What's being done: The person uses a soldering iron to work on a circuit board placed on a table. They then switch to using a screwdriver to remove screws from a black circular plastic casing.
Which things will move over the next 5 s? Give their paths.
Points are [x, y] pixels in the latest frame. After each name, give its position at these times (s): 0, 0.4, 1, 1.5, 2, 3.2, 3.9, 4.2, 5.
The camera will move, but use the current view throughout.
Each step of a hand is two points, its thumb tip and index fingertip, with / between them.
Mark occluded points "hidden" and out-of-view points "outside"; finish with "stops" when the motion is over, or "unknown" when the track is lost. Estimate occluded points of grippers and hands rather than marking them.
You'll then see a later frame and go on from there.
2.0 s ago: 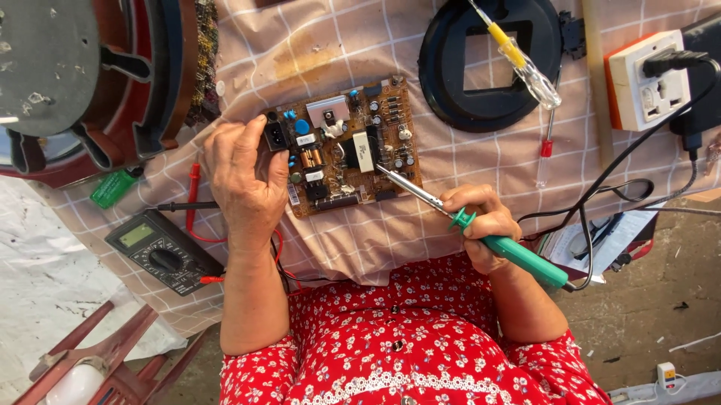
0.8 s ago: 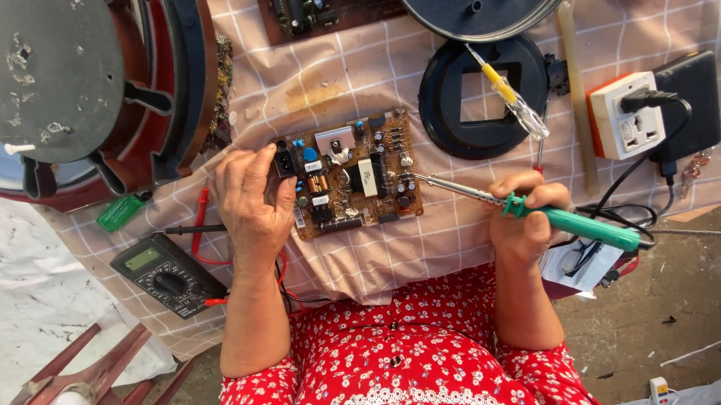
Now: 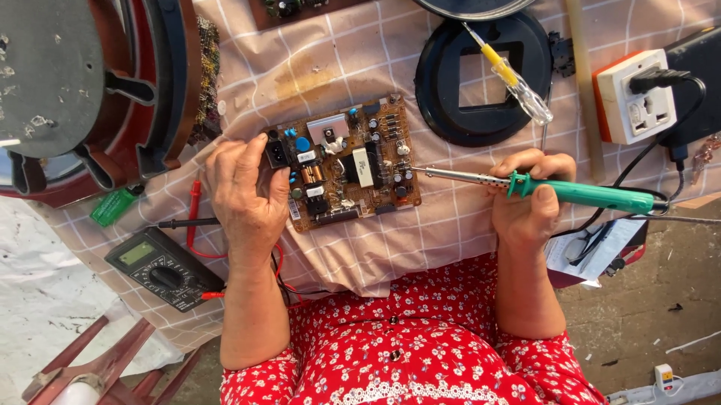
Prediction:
green-handled soldering iron: [532, 187] [534, 182] [533, 184] [533, 196] [531, 192] [514, 180] [518, 184] [519, 170] [531, 190]
black multimeter with test leads: [162, 270] [162, 270] [162, 270] [162, 270] [162, 270] [158, 264] [171, 196] [170, 204] [170, 204]
left hand: [284, 169]/[264, 139] [284, 168]/[262, 138] [284, 172]/[265, 142] [296, 182]/[274, 154] [313, 210]/[283, 173] [219, 278]/[131, 278] [170, 247]/[135, 222] [135, 317]/[129, 303] [109, 337]/[105, 323]
right hand: [549, 189]/[541, 180] [539, 189]/[547, 171] [543, 188]/[546, 174] [541, 198]/[541, 188] [539, 193]/[541, 184] [532, 190]/[513, 168] [532, 194]/[521, 171] [544, 176]/[533, 158] [538, 192]/[545, 181]

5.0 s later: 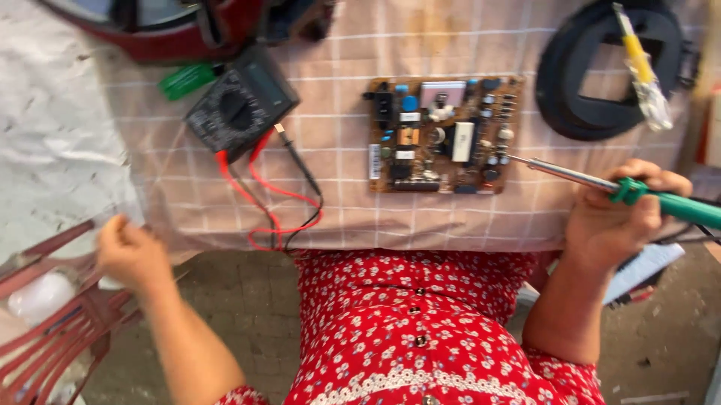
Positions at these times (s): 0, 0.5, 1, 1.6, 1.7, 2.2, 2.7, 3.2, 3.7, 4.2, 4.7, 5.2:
green-handled soldering iron: [636, 195] [662, 193] [657, 171] [664, 174] [669, 168] [650, 159] [648, 161] [641, 162] [656, 162] [636, 162] [652, 166] [641, 162]
left hand: [125, 233]/[124, 217] [403, 209]/[377, 147] [417, 185]/[394, 121] [416, 157]/[383, 91] [420, 132]/[382, 58] [423, 126]/[394, 47] [425, 120]/[403, 52] [426, 120]/[404, 55] [422, 115]/[401, 55] [424, 119]/[404, 57] stops
right hand: [649, 198]/[654, 189] [674, 197]/[673, 188] [663, 170]/[652, 167] [680, 175]/[669, 170] [685, 170]/[676, 162] [666, 166]/[655, 154] [668, 169]/[668, 162] [654, 169]/[653, 162] [671, 172]/[671, 164] [649, 168]/[651, 165] [672, 174]/[670, 170] [653, 168]/[652, 164]

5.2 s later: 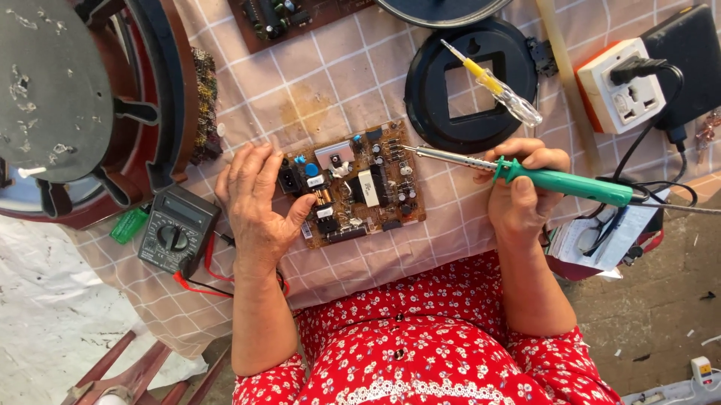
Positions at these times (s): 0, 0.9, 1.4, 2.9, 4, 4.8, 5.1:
left hand: [319, 198]/[282, 154] [304, 203]/[280, 160] [297, 190]/[281, 160] [303, 194]/[285, 162] stops
right hand: [524, 178]/[530, 168] [521, 176]/[529, 162] [539, 179]/[543, 167] [540, 182]/[544, 174] [529, 182]/[532, 176] [529, 182]/[534, 176] [538, 188]/[545, 179]

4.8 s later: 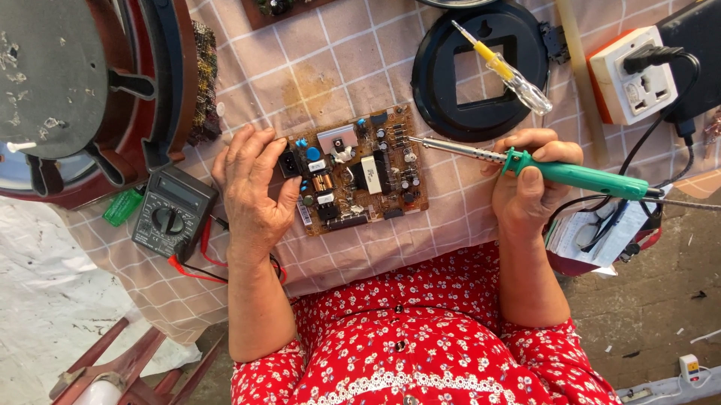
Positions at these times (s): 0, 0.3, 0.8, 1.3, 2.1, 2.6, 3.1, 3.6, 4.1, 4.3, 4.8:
green-handled soldering iron: [526, 164] [533, 170] [499, 195] [499, 196] [532, 173] [532, 167] [532, 167] [543, 172] [532, 175] [532, 174] [533, 183]
right hand: [536, 169]/[541, 163] [545, 175]/[552, 167] [494, 209]/[509, 198] [495, 210]/[508, 200] [539, 174]/[542, 168] [537, 168]/[541, 159] [543, 170]/[545, 165] [554, 170]/[553, 162] [542, 175]/[539, 170] [543, 173]/[541, 168] [539, 186]/[541, 179]

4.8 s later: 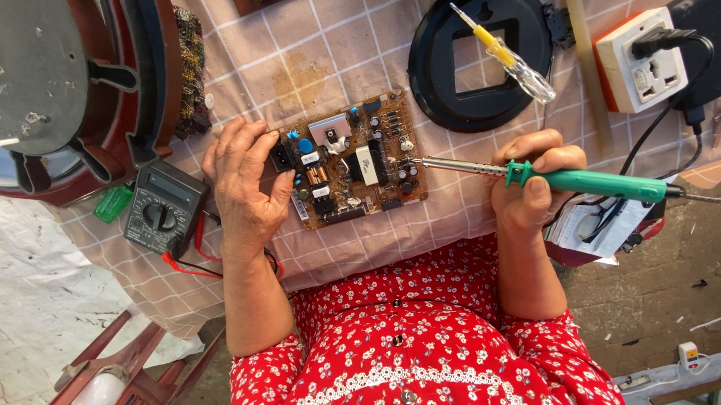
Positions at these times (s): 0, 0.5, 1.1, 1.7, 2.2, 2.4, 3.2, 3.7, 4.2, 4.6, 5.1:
green-handled soldering iron: [535, 175] [541, 175] [538, 165] [516, 162] [506, 162] [505, 165] [494, 172] [500, 184] [547, 172] [540, 168] [542, 165]
right hand: [541, 179]/[543, 171] [551, 179]/[549, 168] [549, 167]/[549, 157] [526, 167]/[526, 158] [510, 174]/[514, 158] [509, 180]/[512, 162] [493, 183]/[501, 172] [493, 196]/[506, 185] [554, 173]/[558, 165] [549, 166]/[546, 160] [549, 165]/[547, 155]

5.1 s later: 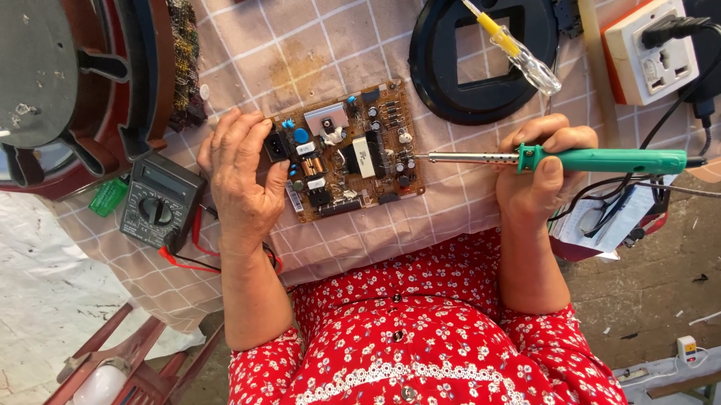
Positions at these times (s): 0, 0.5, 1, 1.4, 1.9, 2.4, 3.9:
green-handled soldering iron: [546, 159] [557, 220] [495, 249] [495, 243] [491, 242] [530, 259] outside
left hand: [286, 157]/[269, 125] [284, 160]/[268, 126] [286, 166]/[267, 128] stops
right hand: [554, 158]/[551, 148] [561, 228]/[568, 211] [486, 269]/[503, 253] [484, 256]/[489, 239] [478, 252]/[483, 239] [515, 273]/[518, 259] [550, 180]/[552, 159]

